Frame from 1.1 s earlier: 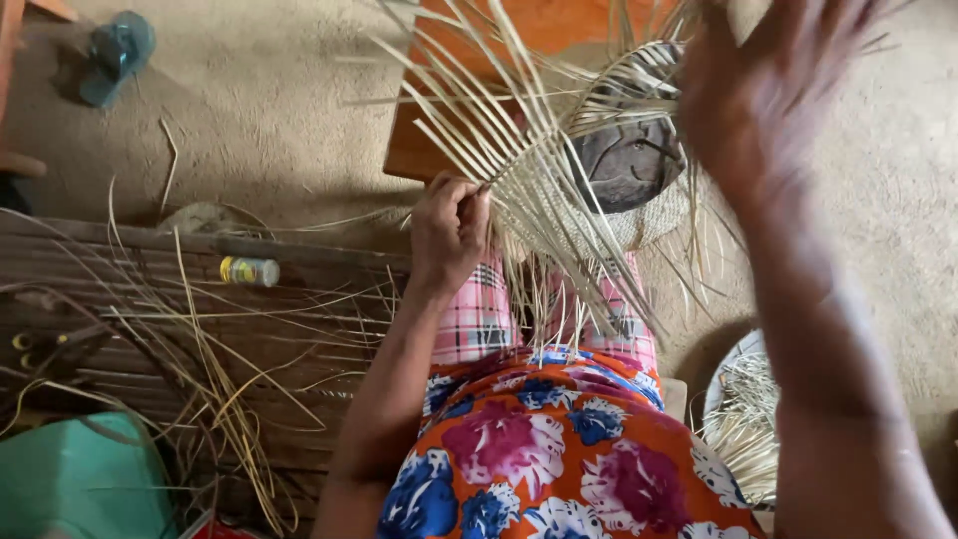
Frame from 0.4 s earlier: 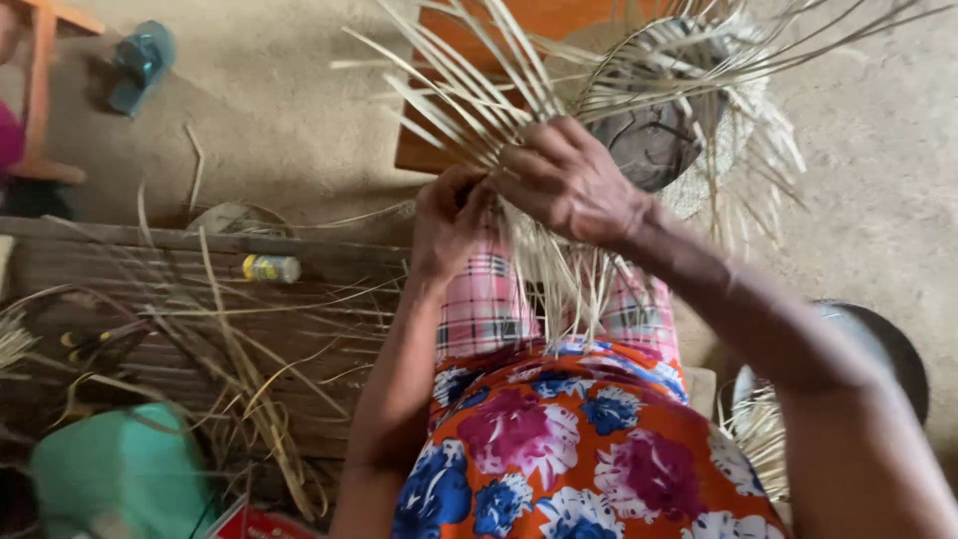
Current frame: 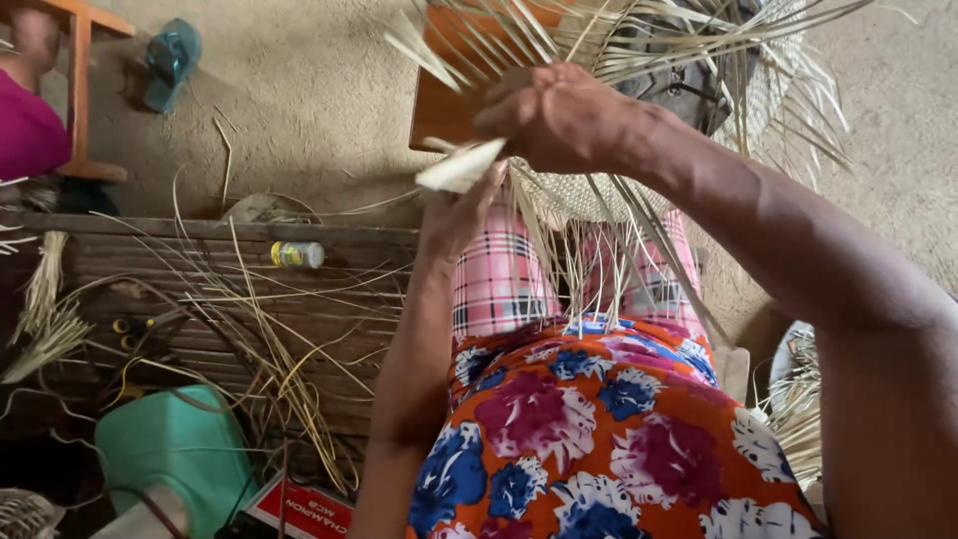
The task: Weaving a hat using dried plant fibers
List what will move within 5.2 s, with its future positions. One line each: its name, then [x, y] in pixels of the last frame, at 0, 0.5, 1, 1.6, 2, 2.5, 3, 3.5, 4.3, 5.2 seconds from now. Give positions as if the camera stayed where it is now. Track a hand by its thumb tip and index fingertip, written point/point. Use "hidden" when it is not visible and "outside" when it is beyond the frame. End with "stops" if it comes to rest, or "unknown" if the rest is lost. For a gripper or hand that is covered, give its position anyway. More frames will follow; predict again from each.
partly woven straw hat on a dark mold: [647, 102] [651, 111] [650, 104] [661, 109] [659, 107] [662, 102] [669, 100] [667, 103] [675, 100] [659, 118]
left hand: [500, 166]/[496, 154] [500, 164]/[505, 157] [505, 175]/[506, 144] [522, 160]/[520, 163] [517, 162]/[513, 162] [518, 152]/[527, 148] [528, 134]/[538, 139] [535, 133]/[537, 136] [540, 134]/[539, 104] [531, 135]/[531, 141]
right hand: [499, 137]/[502, 144] [498, 121]/[506, 133] [494, 128]/[493, 134] [508, 137]/[512, 117] [513, 129]/[515, 139] [533, 119]/[519, 129] [552, 114]/[538, 127] [569, 118]/[529, 115] [558, 100]/[556, 102] [649, 287]/[639, 292]

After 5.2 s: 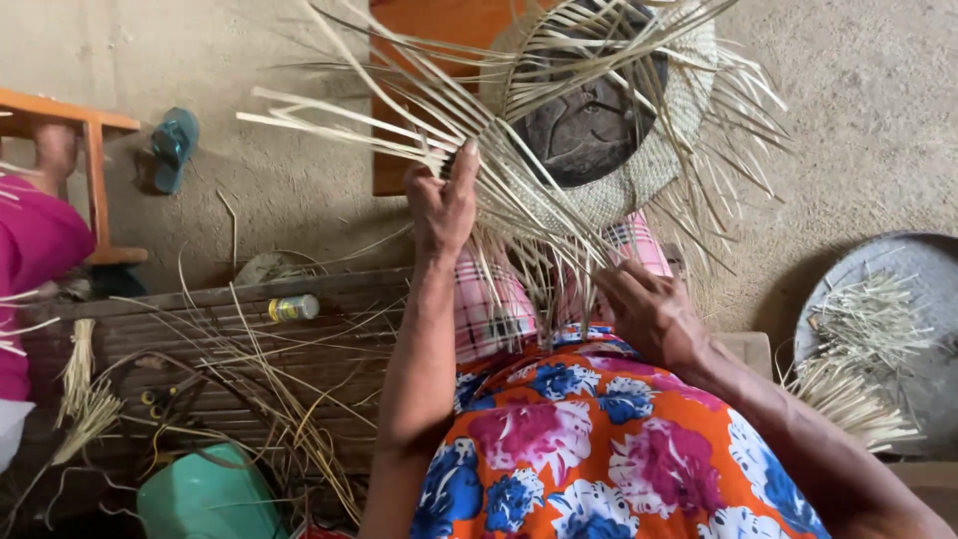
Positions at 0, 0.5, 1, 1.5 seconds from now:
partly woven straw hat on a dark mold: [590, 117] [572, 126] [528, 139] [604, 115]
left hand: [473, 149]/[473, 155] [450, 146]/[455, 175] [396, 174]/[418, 155] [453, 107]/[460, 112]
right hand: [608, 280]/[599, 287] [600, 279]/[600, 290] outside [641, 128]/[633, 131]

